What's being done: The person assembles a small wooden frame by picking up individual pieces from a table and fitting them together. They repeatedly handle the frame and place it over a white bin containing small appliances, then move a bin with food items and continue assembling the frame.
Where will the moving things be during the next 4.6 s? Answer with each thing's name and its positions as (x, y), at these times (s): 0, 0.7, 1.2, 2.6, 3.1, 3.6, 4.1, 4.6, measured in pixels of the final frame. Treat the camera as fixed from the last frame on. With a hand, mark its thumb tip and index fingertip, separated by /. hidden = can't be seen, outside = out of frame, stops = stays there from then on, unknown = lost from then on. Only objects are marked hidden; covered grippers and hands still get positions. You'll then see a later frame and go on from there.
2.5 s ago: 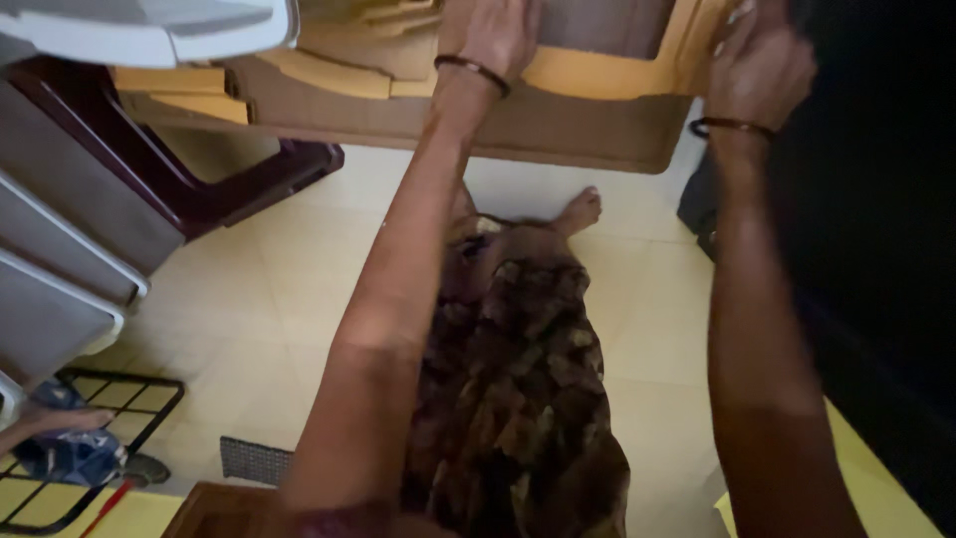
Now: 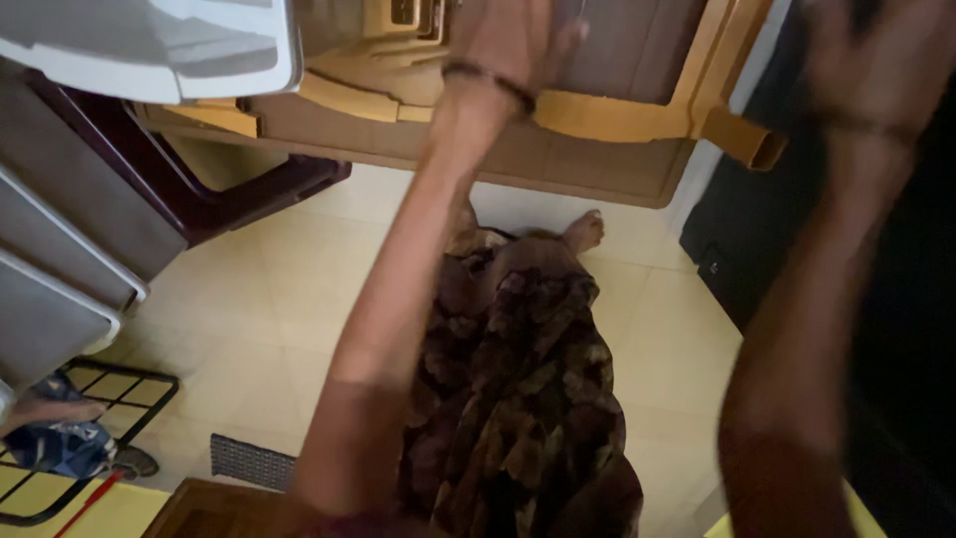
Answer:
left hand: (576, 37)/outside (587, 92)/(539, 76) (582, 64)/(537, 63) (343, 224)/(331, 176) (295, 262)/(267, 220) (275, 290)/(248, 254) (257, 353)/(224, 323) (209, 322)/(177, 268)
right hand: (792, 39)/outside (732, 99)/(737, 73) (717, 82)/(720, 63) (574, 233)/(602, 186) (537, 262)/(560, 215) (537, 282)/(558, 237) (549, 337)/(568, 293) (517, 295)/(536, 246)

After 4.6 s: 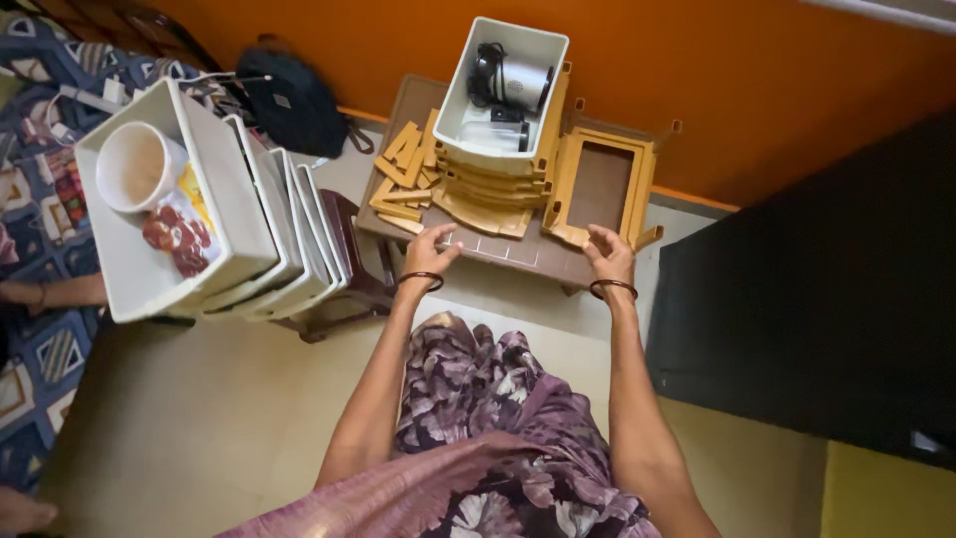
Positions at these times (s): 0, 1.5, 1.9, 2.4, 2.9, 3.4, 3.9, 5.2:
white plastic bin with small appliances: (502, 93) (509, 75) (506, 78) (510, 77) (506, 87) (507, 156) (529, 223) (622, 298)
left hand: (459, 246)/(452, 225) (443, 129)/(449, 131) (449, 134)/(451, 130) (458, 134)/(451, 128) (448, 146)/(449, 127) (447, 216)/(448, 192) (469, 290)/(467, 256) (552, 337)/(554, 311)
right hand: (586, 246)/(592, 229) (537, 158)/(551, 148) (534, 155)/(550, 151) (529, 144)/(540, 141) (526, 160)/(546, 150) (530, 237)/(549, 222) (561, 308)/(577, 286) (635, 372)/(653, 358)

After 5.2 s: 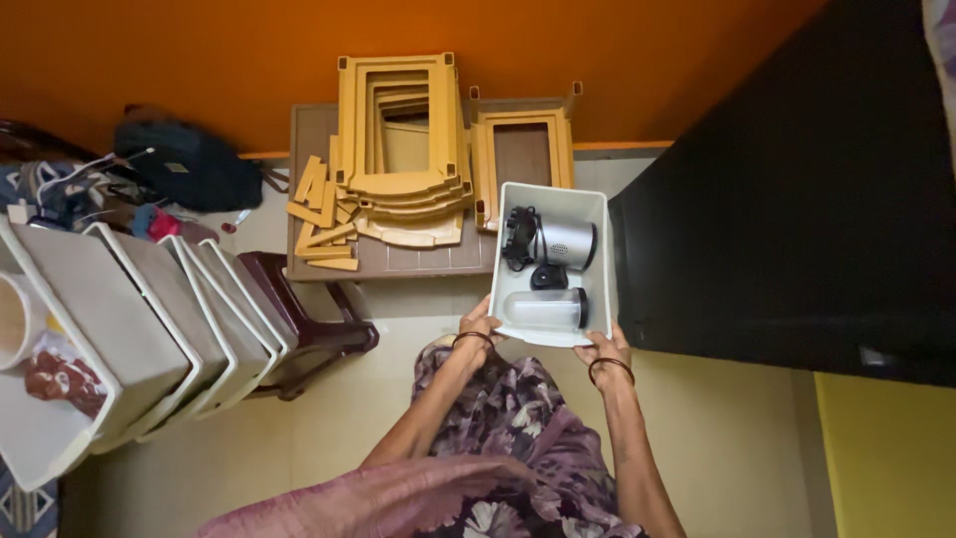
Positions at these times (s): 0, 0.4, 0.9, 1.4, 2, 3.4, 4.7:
white plastic bin with small appliances: (551, 263) (548, 249) (545, 225) (535, 201) (531, 185) (534, 133) (539, 125)
left hand: (499, 322)/(495, 294) (505, 306)/(497, 280) (512, 284)/(501, 262) (499, 260)/(491, 238) (502, 251)/(495, 254) (510, 205)/(506, 199) (497, 212)/(499, 198)
right hand: (587, 331)/(602, 310) (588, 307)/(600, 287) (588, 276)/(601, 257) (575, 255)/(586, 240) (564, 247)/(574, 240) (563, 207)/(560, 206) (588, 206)/(582, 183)

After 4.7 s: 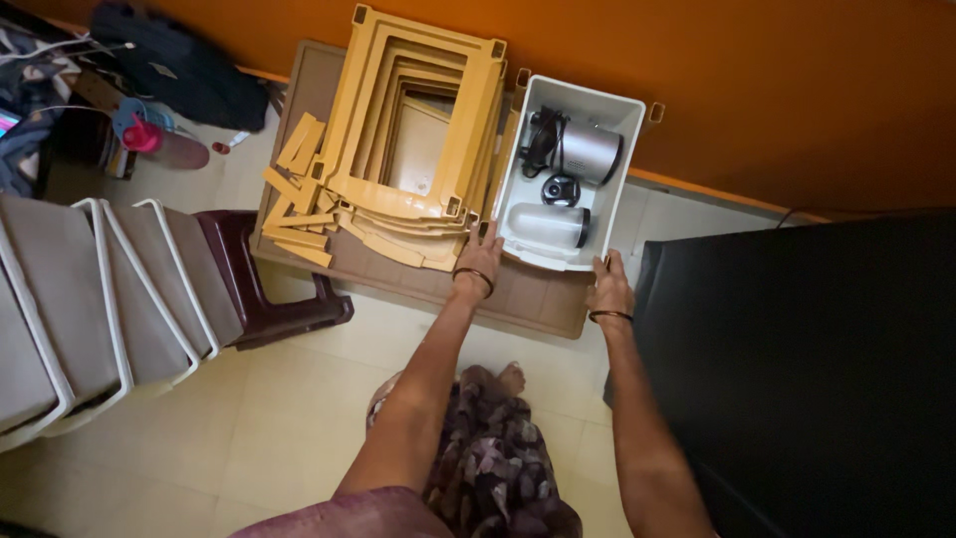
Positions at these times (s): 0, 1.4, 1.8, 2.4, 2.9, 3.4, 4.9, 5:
white plastic bin with small appliances: (569, 173) (562, 183) (553, 193) stops
left hand: (491, 256)/(499, 237) (497, 250)/(489, 245) (457, 302)/(468, 266) (408, 331)/(403, 290) (400, 352)/(379, 307) (352, 343)/(321, 309) (330, 198)/(313, 178) (331, 193)/(308, 171)
right hand: (594, 286)/(596, 258) (599, 279)/(596, 279) (585, 300)/(580, 278) (572, 345)/(567, 325) (599, 374)/(596, 356) (601, 367)/(599, 348) (446, 227)/(473, 211) (445, 225)/(472, 212)

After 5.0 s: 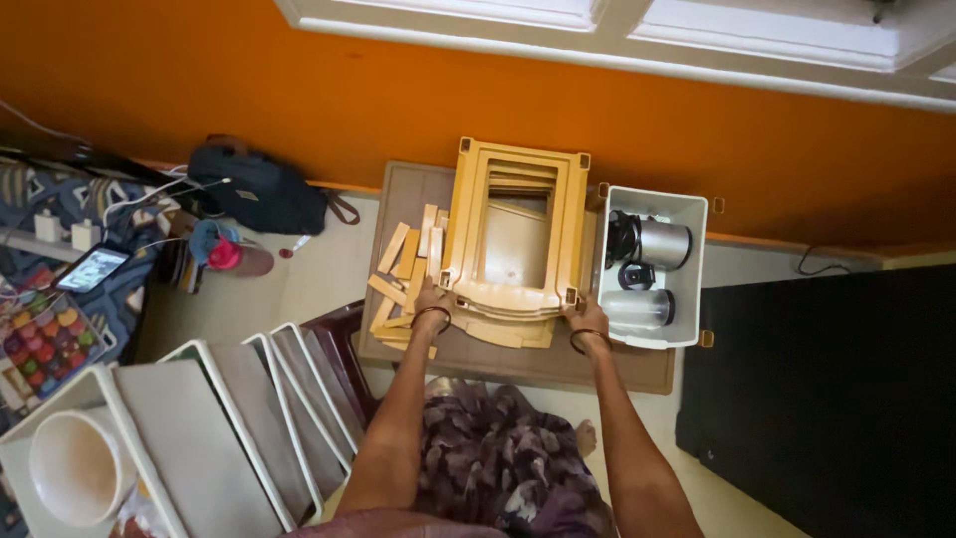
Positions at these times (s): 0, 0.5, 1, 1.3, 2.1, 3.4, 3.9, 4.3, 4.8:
yellow rectangular frame: (517, 226) (520, 226) (526, 212) (536, 219) (628, 219) (782, 303) (807, 302) (759, 332) (820, 405)
left hand: (456, 289)/(429, 271) (460, 278)/(449, 268) (462, 279)/(443, 263) (465, 300)/(446, 279) (529, 329)/(515, 291) (723, 434)/(702, 392) (706, 434)/(653, 371) (703, 433)/(673, 384) (749, 504)/(730, 441)
right hand: (563, 306)/(580, 290) (567, 298)/(575, 289) (578, 298)/(585, 284) (594, 315)/(600, 300) (709, 360)/(712, 342) outside/(910, 426) outside/(955, 473) (949, 527)/(925, 481) outside

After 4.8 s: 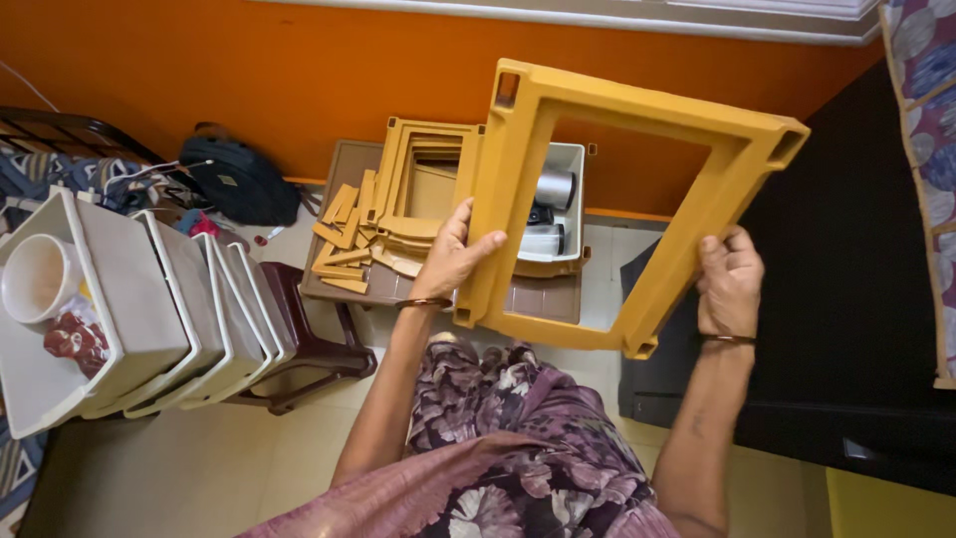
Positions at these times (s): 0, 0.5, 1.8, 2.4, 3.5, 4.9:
yellow rectangular frame: (612, 212) (594, 225) (590, 235) (629, 198) (566, 129) (554, 189)
left hand: (502, 234)/(496, 198) (490, 186)/(482, 156) (511, 205)/(500, 176) (480, 262)/(475, 216) (448, 203)/(440, 177) (475, 283)/(466, 241)
right hand: (708, 235)/(706, 230) (683, 247)/(698, 225) (683, 237)/(701, 225) (822, 186)/(838, 189) (624, 249)/(621, 237) (637, 265)/(633, 260)

